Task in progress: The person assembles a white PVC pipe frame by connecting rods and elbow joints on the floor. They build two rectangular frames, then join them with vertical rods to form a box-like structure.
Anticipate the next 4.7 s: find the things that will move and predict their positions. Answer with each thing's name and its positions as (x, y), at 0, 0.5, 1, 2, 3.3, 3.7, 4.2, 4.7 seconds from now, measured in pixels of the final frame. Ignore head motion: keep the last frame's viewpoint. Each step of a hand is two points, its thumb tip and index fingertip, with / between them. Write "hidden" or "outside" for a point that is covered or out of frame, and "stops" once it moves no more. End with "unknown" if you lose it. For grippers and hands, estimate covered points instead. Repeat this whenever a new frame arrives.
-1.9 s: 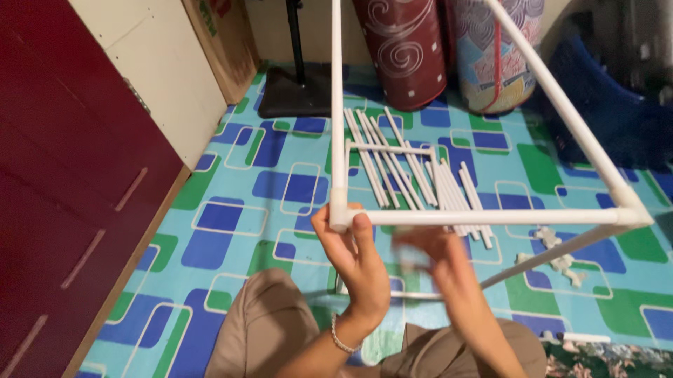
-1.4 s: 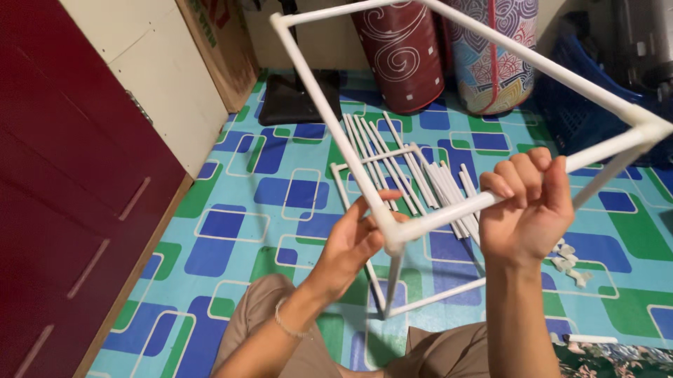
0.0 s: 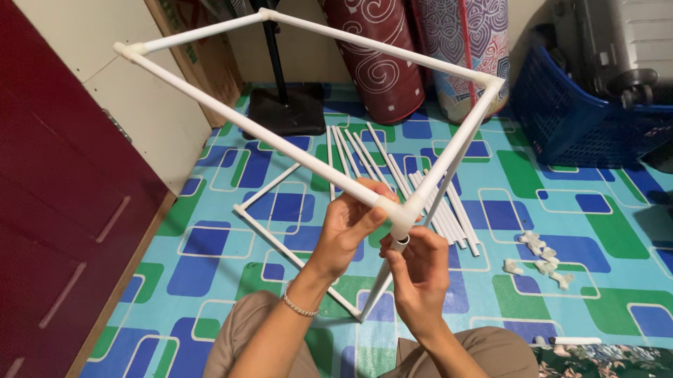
white PVC pipe box frame: (331, 158) (327, 161) (325, 160) (321, 153) (300, 147) (306, 166) (335, 163) (343, 168)
left hand: (382, 214)/(386, 198) (378, 222)/(386, 207) (361, 225)/(366, 187) (408, 218)/(400, 151) outside (33, 128)/(61, 119) (142, 180)/(157, 154) (162, 193)/(181, 202)
right hand: (390, 251)/(410, 229) (397, 255)/(423, 228) (339, 163)/(338, 134) (383, 170)/(379, 136) (505, 150)/(487, 147) (492, 90)/(474, 78) (564, 160)/(514, 144) (534, 203)/(504, 213)

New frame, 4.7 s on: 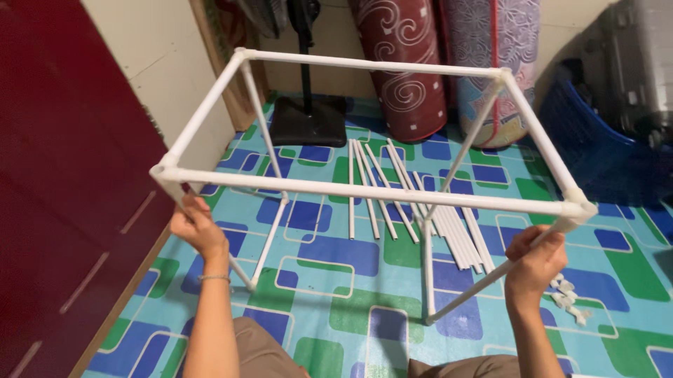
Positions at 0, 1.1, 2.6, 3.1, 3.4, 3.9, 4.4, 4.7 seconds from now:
white PVC pipe box frame: (363, 184) (364, 185) (358, 182) (354, 171) (349, 172) (359, 181) (347, 164) (254, 165)
left hand: (186, 196)/(203, 207) (222, 111)/(211, 86) (267, 66)/(240, 30) (386, 215)/(384, 154) (389, 222)/(380, 159) (198, 188)/(136, 161) (121, 206)/(145, 215) outside/(16, 272)
right hand: (557, 234)/(525, 241) (492, 148)/(513, 113) (479, 75)/(494, 58) (499, 184)/(493, 127) (464, 193)/(465, 148) (516, 250)/(551, 223) (520, 213)/(508, 221) (435, 171)/(427, 178)

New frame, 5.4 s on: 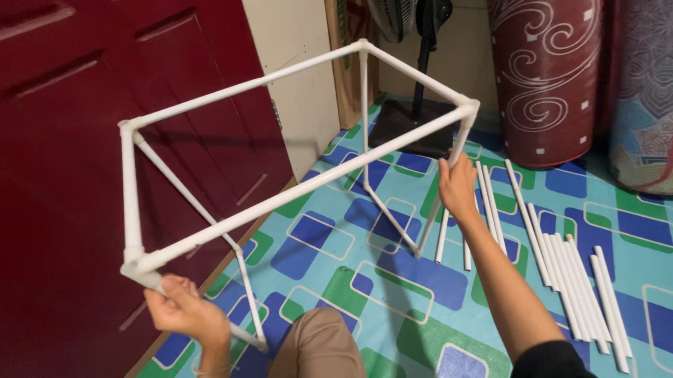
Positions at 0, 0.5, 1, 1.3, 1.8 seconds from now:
white PVC pipe box frame: (300, 189) (339, 171) (326, 152) (331, 156) (331, 156)
left hand: (165, 275)/(182, 281) (286, 224)/(286, 220) (355, 207)/(346, 200) (410, 233)/(376, 219) (462, 262)/(442, 239)
right hand: (442, 162)/(450, 154) (440, 203)/(465, 180) (501, 259)/(531, 245) (510, 268)/(539, 255) (502, 271)/(528, 263)

